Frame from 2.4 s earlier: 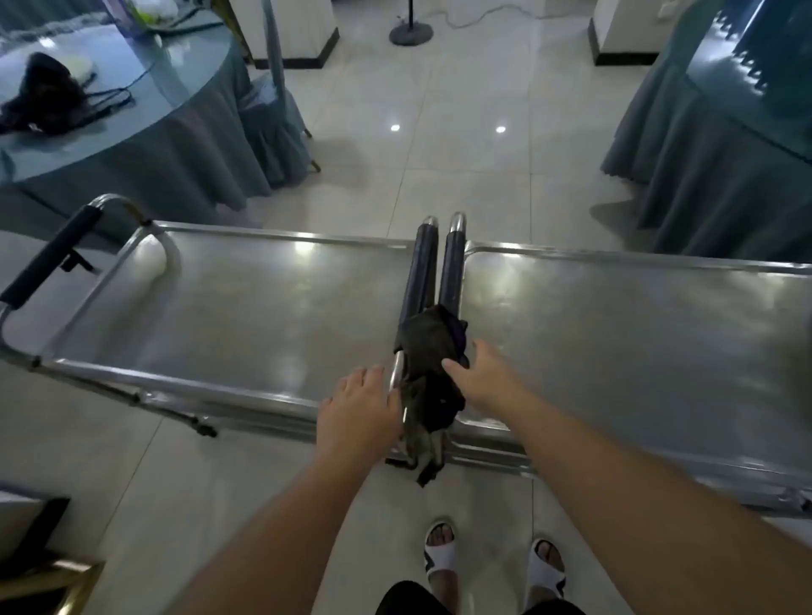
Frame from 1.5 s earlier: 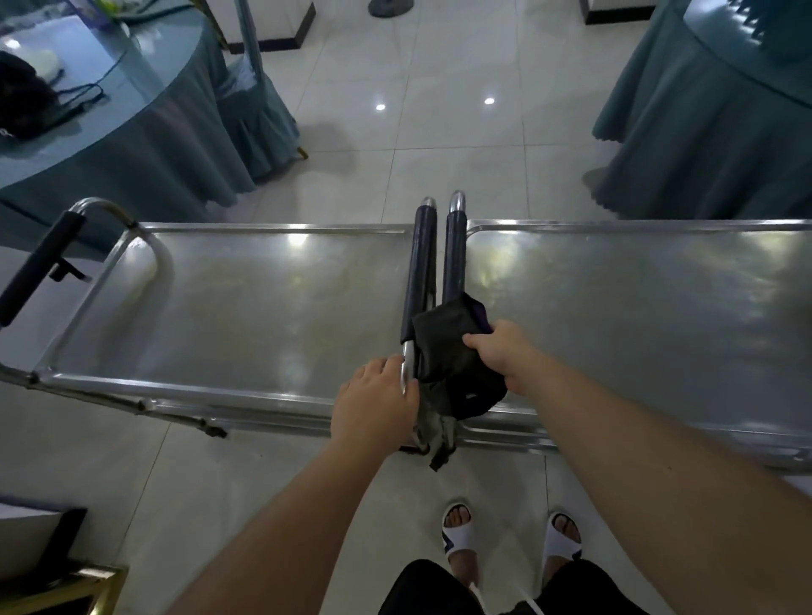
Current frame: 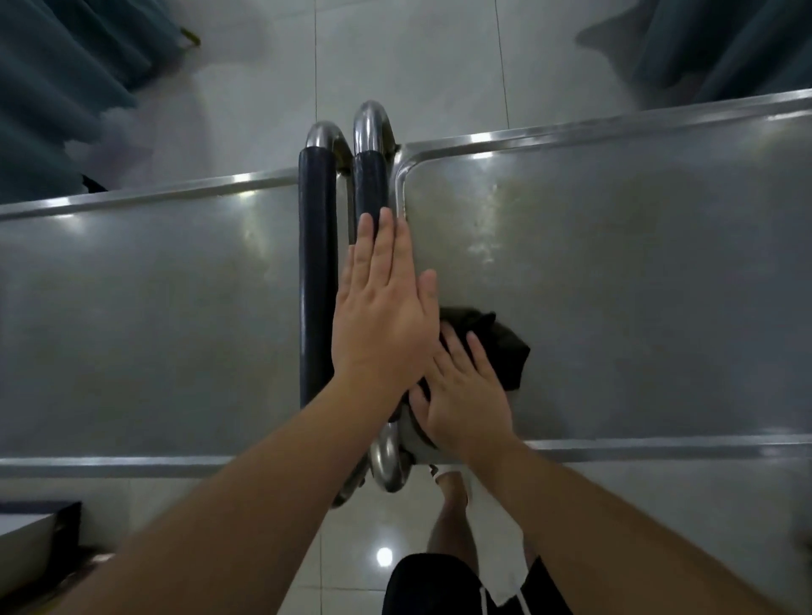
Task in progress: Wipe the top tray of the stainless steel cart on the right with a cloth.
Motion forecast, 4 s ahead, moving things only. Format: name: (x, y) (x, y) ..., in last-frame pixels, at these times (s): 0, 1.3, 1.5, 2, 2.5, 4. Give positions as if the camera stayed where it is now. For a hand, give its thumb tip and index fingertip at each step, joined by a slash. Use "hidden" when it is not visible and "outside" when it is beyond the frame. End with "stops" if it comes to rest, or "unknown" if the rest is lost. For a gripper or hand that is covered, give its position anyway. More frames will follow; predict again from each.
dark cleaning cloth: (472, 361) (539, 418) (543, 347) (510, 176) (587, 391) (708, 407)
left hand: (421, 269)/(389, 220) (425, 271)/(391, 216) (430, 267)/(396, 212) (427, 264)/(394, 211) (430, 262)/(399, 209) (441, 265)/(407, 216)
right hand: (414, 383)/(419, 333) (492, 442)/(504, 391) (497, 361)/(505, 314) (471, 188)/(467, 154) (552, 408)/(541, 361) (646, 417)/(645, 362)

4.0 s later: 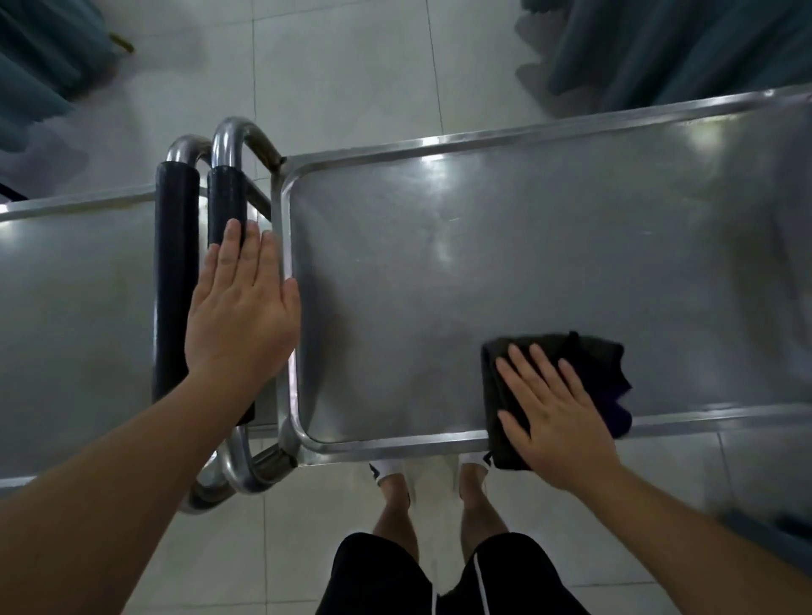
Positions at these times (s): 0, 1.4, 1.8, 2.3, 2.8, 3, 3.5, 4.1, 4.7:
dark cleaning cloth: (553, 396) (611, 394) (375, 405) (466, 366) (474, 339) (342, 350) (576, 243) (338, 283) (565, 179)
right hand: (504, 408)/(507, 358) (561, 395)/(575, 347) (330, 429)/(329, 379) (422, 381)/(421, 332) (425, 334)/(455, 294) (288, 365)/(294, 317) (524, 241)/(547, 204) (287, 309)/(285, 264) (520, 161)/(562, 137)

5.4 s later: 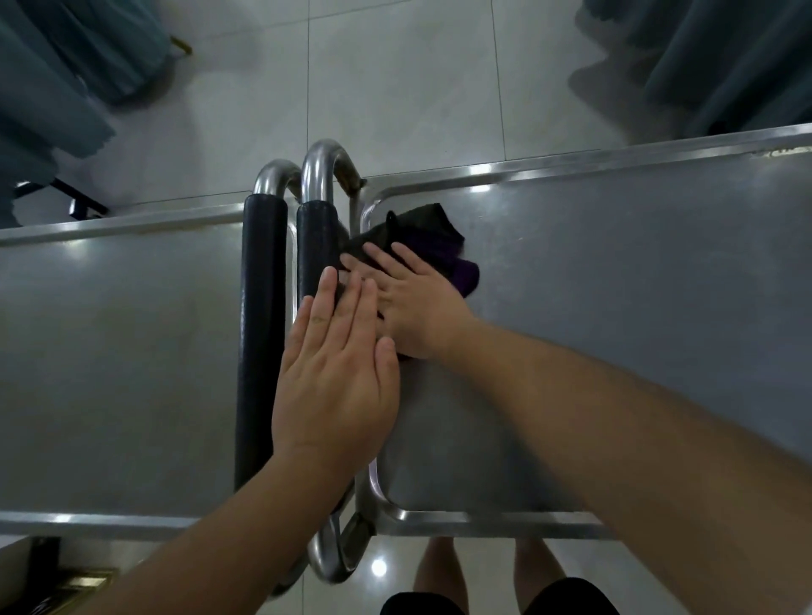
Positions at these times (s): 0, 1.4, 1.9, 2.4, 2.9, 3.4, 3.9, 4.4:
dark cleaning cloth: (406, 264) (428, 466) (660, 480) (671, 478) (794, 473) outside outside outside
left hand: (381, 334)/(360, 279) (379, 330)/(364, 282) (394, 342)/(384, 283) (395, 361)/(415, 306) (604, 364)/(582, 313) (654, 345)/(628, 300) (614, 344)/(580, 298) (614, 350)/(581, 302)
right hand: (360, 313)/(344, 267) (379, 506)/(367, 452) (596, 488)/(593, 427) (599, 477)/(605, 416) (721, 478)/(720, 418) outside outside (795, 378)/(787, 316)

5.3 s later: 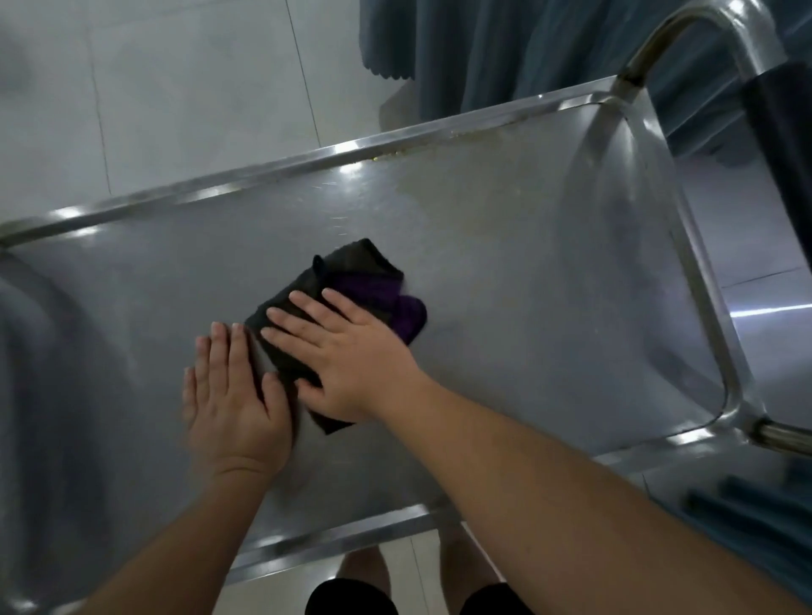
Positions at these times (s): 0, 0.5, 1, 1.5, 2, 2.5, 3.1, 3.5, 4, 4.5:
dark cleaning cloth: (337, 325) (616, 221) (288, 247) (469, 170) (632, 155) (702, 372) (615, 296) (566, 157) (594, 424) (461, 174)
right hand: (302, 377)/(275, 322) (557, 192)/(601, 160) (243, 298)/(216, 246) (420, 205)/(405, 150) (569, 156)/(588, 106) (632, 361)/(656, 302) (546, 305)/(556, 249) (505, 164)/(519, 107) (532, 450)/(533, 384) (399, 187)/(407, 130)

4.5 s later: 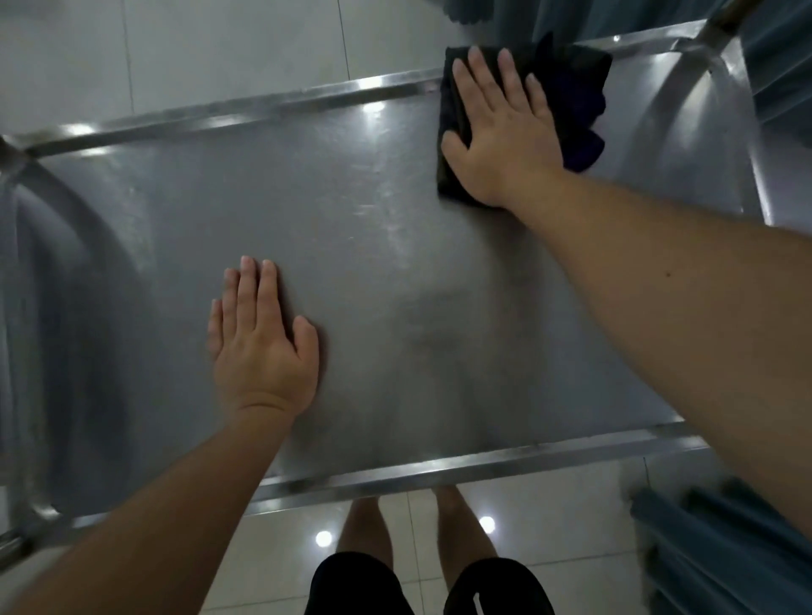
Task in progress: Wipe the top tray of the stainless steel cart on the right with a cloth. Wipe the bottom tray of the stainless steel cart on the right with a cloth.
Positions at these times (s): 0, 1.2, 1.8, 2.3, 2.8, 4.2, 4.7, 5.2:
dark cleaning cloth: (520, 120) (416, 130) (418, 400) (393, 158) (540, 396) (344, 498) (304, 608) outside
left hand: (292, 317)/(256, 263) (294, 316)/(256, 263) (292, 314)/(258, 265) (294, 315)/(259, 263) (299, 311)/(262, 262) (209, 543)/(207, 475) outside/(182, 571) outside
right hand: (451, 129)/(465, 65) (347, 146)/(356, 81) (364, 434)/(352, 371) (332, 188)/(332, 131) (473, 416)/(474, 354) (335, 533)/(295, 486) outside/(289, 598) outside

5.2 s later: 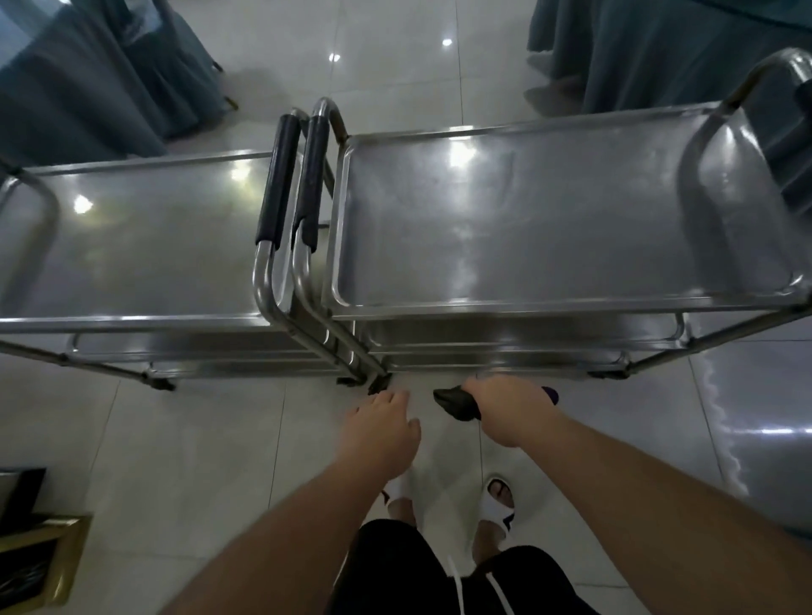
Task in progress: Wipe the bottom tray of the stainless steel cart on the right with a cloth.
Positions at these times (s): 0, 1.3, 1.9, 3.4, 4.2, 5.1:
dark cleaning cloth: (480, 402) (397, 319) (400, 334) (384, 307) (392, 309) (455, 339)
left hand: (414, 414)/(405, 390) (361, 333)/(357, 331) (359, 330)/(359, 333) (358, 331)/(355, 337) (359, 330)/(356, 337) (382, 366)/(363, 351)
right hand: (489, 410)/(468, 394) (408, 327)/(399, 307) (380, 343)/(375, 327) (365, 310)/(360, 294) (372, 310)/(373, 293) (436, 349)/(431, 332)

